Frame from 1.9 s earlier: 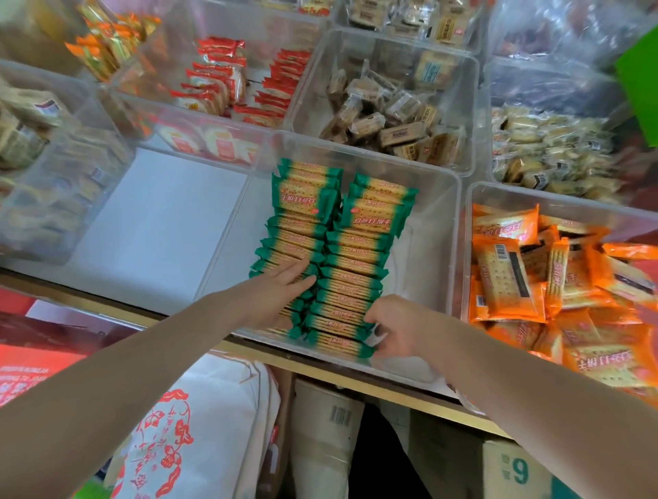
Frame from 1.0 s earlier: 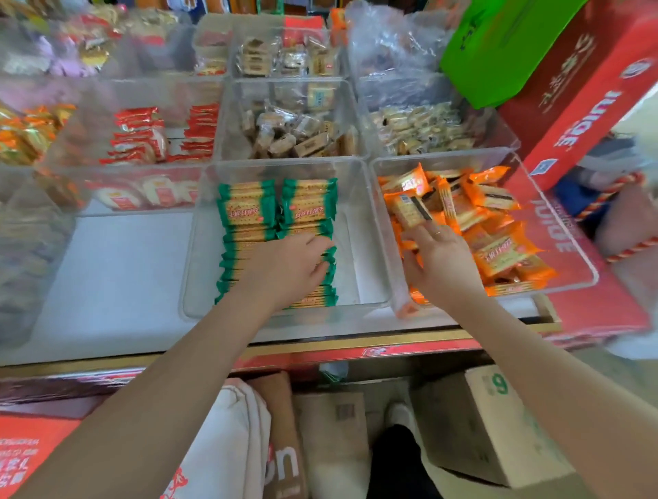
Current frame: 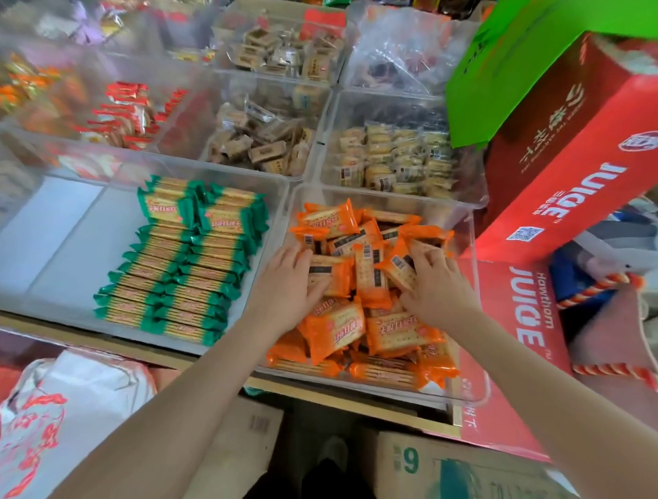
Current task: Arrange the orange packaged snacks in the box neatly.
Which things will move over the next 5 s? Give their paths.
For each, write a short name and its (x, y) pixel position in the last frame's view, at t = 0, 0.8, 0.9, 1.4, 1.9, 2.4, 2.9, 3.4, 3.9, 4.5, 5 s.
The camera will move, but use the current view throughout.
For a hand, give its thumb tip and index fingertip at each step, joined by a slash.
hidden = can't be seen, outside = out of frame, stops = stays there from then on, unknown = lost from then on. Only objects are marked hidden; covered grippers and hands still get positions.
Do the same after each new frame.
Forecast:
orange cracker packet: (329, 219) (329, 219) (329, 219) (329, 219) (319, 220) (331, 226) (346, 208) (422, 235) (417, 230) hidden hidden
orange cracker packet: (308, 236) (308, 236) (308, 236) (308, 236) (308, 236) (316, 243) (303, 228) (389, 259) hidden hidden hidden
orange cracker packet: hidden hidden hidden hidden hidden hidden hidden hidden hidden (346, 244) (367, 220)
left hand: (330, 275)/(312, 239) (325, 293)/(309, 267) (329, 291)/(315, 257) (331, 294)/(322, 244) (324, 271)/(323, 246) (307, 254)/(308, 240) (310, 234)/(307, 225) (389, 247)/(396, 224) (312, 232)/(318, 216) (324, 280)/(311, 273) (323, 283)/(314, 274)
right hand: (404, 294)/(415, 247) (336, 292)/(343, 244) (360, 294)/(362, 248) (366, 278)/(359, 261) (330, 229)/(327, 197) (331, 236)/(343, 205) (350, 220)/(357, 194) (412, 256)/(430, 257) (347, 239)/(342, 222) (341, 258)/(346, 238) (358, 231)/(371, 210)

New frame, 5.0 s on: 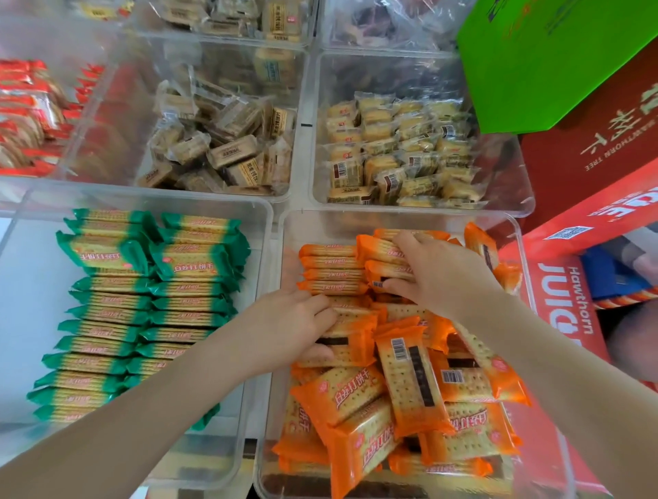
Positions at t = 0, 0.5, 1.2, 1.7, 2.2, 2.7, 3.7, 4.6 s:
orange cracker packet: (342, 337) (337, 322) stops
orange cracker packet: (386, 252) (390, 239) (386, 250) (352, 270) (348, 265) (356, 256) (393, 243) (411, 240)
left hand: (340, 353)/(324, 329) (327, 302)/(333, 270) (323, 265)/(315, 239) (324, 238)/(339, 227) (327, 242)/(331, 227) (358, 292)/(343, 233) (341, 268)/(335, 259) (335, 279)/(335, 265)
right hand: (376, 270)/(389, 236) (379, 250)/(390, 210) (373, 276)/(390, 240) (367, 278)/(362, 245) (355, 274)/(360, 237) (368, 294)/(384, 243) (395, 244)/(404, 238) (413, 243)/(416, 232)

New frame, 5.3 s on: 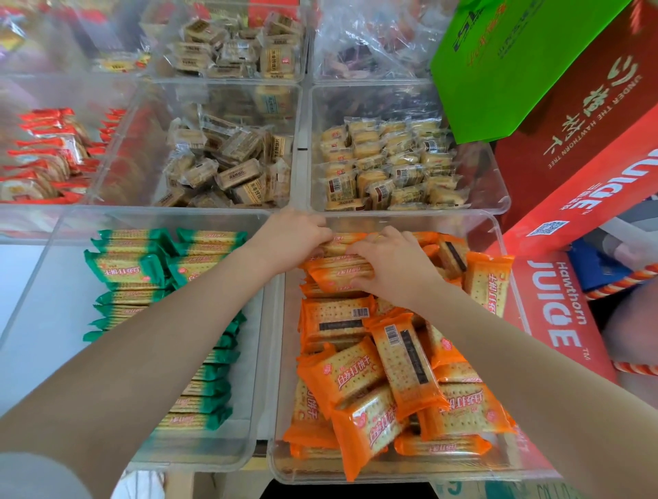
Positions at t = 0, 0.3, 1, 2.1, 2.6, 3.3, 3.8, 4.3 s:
orange cracker packet: (337, 320) (337, 320) (335, 322) (341, 290) (344, 286) (341, 278) (344, 289) (345, 277)
orange cracker packet: (343, 374) (343, 374) (343, 374) (343, 374) (343, 375) (344, 356) (347, 376) (348, 376)
orange cracker packet: (341, 272) (324, 276) (341, 268) (342, 259) (346, 262) (341, 253) (349, 267) (345, 257)
left hand: (325, 244)/(328, 236) (301, 242)/(320, 244) (325, 270)/(324, 248) (314, 287)/(327, 277) (337, 285)/(340, 248) (336, 275)/(344, 228) (327, 284)/(344, 253) (326, 277)/(342, 275)
right hand: (345, 273)/(340, 242) (325, 275)/(320, 241) (345, 320)/(341, 305) (355, 289)/(356, 283) (342, 368)/(348, 336) (345, 320)/(336, 311) (339, 381)/(336, 348) (347, 323)/(342, 306)

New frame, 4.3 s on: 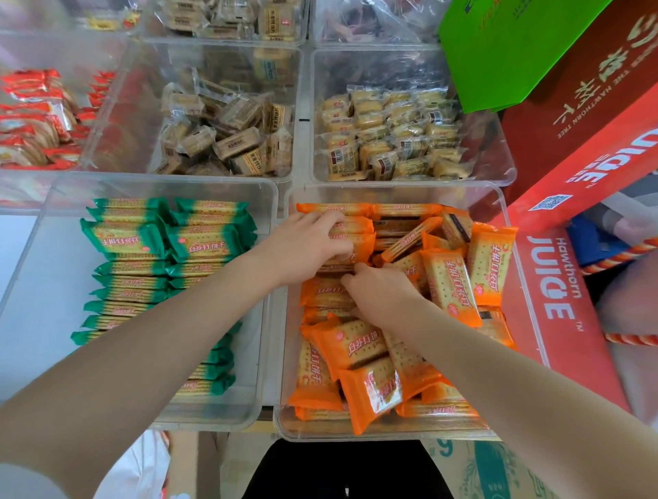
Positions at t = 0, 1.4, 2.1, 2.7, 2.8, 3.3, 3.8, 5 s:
orange cracker packet: (411, 365) (411, 365) (411, 365) (382, 351) (373, 322) (394, 226) (404, 222) hidden
orange cracker packet: (350, 226) (334, 238) stops
orange cracker packet: hidden hidden (390, 255) (387, 271) (387, 271) (387, 271) (373, 288) (417, 234)
left hand: (329, 247)/(345, 246) (329, 277)/(335, 289) (324, 273)/(340, 237) (330, 286)/(332, 281) (332, 285)/(336, 277) (347, 349)/(351, 318) (352, 337)/(366, 294) (351, 262)/(349, 254)
right hand: (349, 293)/(344, 277) (353, 344)/(337, 312) (410, 256)/(407, 234) (406, 351)/(365, 314) (393, 317)/(380, 294) (386, 272)/(378, 260) (396, 318)/(391, 274) (423, 247)/(424, 221)

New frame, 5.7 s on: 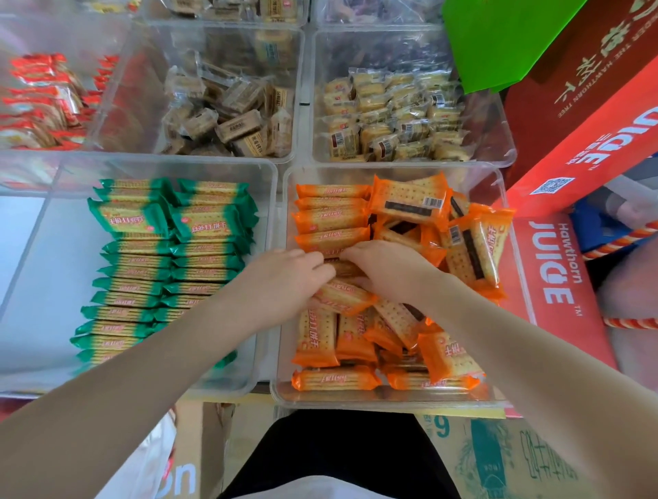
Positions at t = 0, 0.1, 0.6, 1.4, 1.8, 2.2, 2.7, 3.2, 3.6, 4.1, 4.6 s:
orange cracker packet: (342, 296) (339, 301) (341, 306) (350, 300) (340, 314) (341, 327) (344, 309) (345, 297) (344, 297) (329, 333) (327, 331)
left hand: (332, 290)/(337, 270) (327, 292)/(339, 268) (309, 322)/(317, 295) (325, 311)/(341, 264) (319, 329)/(331, 286) (313, 346)/(333, 300) (310, 321)/(318, 294) (310, 316)/(323, 267) (310, 315)/(323, 272) (294, 351)/(324, 290) (308, 340)/(324, 289)
right hand: (350, 272)/(339, 257) (350, 271)/(336, 260) (346, 286)/(343, 263) (356, 287)/(354, 269) (352, 256)/(328, 238) (347, 277)/(338, 259) (364, 266)/(360, 256) (353, 239)/(354, 222) (371, 250)/(361, 214) (375, 239)/(382, 224) (342, 273)/(330, 261)

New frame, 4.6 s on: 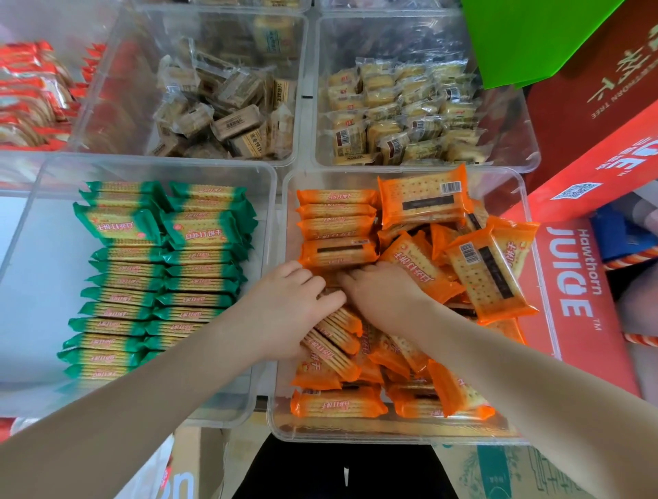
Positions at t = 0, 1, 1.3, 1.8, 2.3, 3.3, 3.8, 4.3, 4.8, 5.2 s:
orange cracker packet: (329, 356) (350, 345) (344, 325) (377, 282) (438, 262) hidden hidden hidden hidden hidden
left hand: (309, 361)/(327, 304) (335, 339)/(346, 285) (334, 322)/(342, 273) (375, 294)/(385, 217) (356, 340)/(340, 317) (322, 331)/(339, 285) (350, 317)/(334, 299) (370, 343)/(343, 310) (384, 349)/(361, 300) (368, 358)/(357, 288)
right hand: (345, 286)/(333, 272) (389, 298)/(378, 292) (372, 252)/(362, 256) (366, 306)/(378, 219) (446, 281)/(458, 217) (354, 338)/(334, 316) (390, 321)/(367, 309) (442, 296)/(404, 282) (410, 293)/(400, 268) (381, 305)/(340, 260)

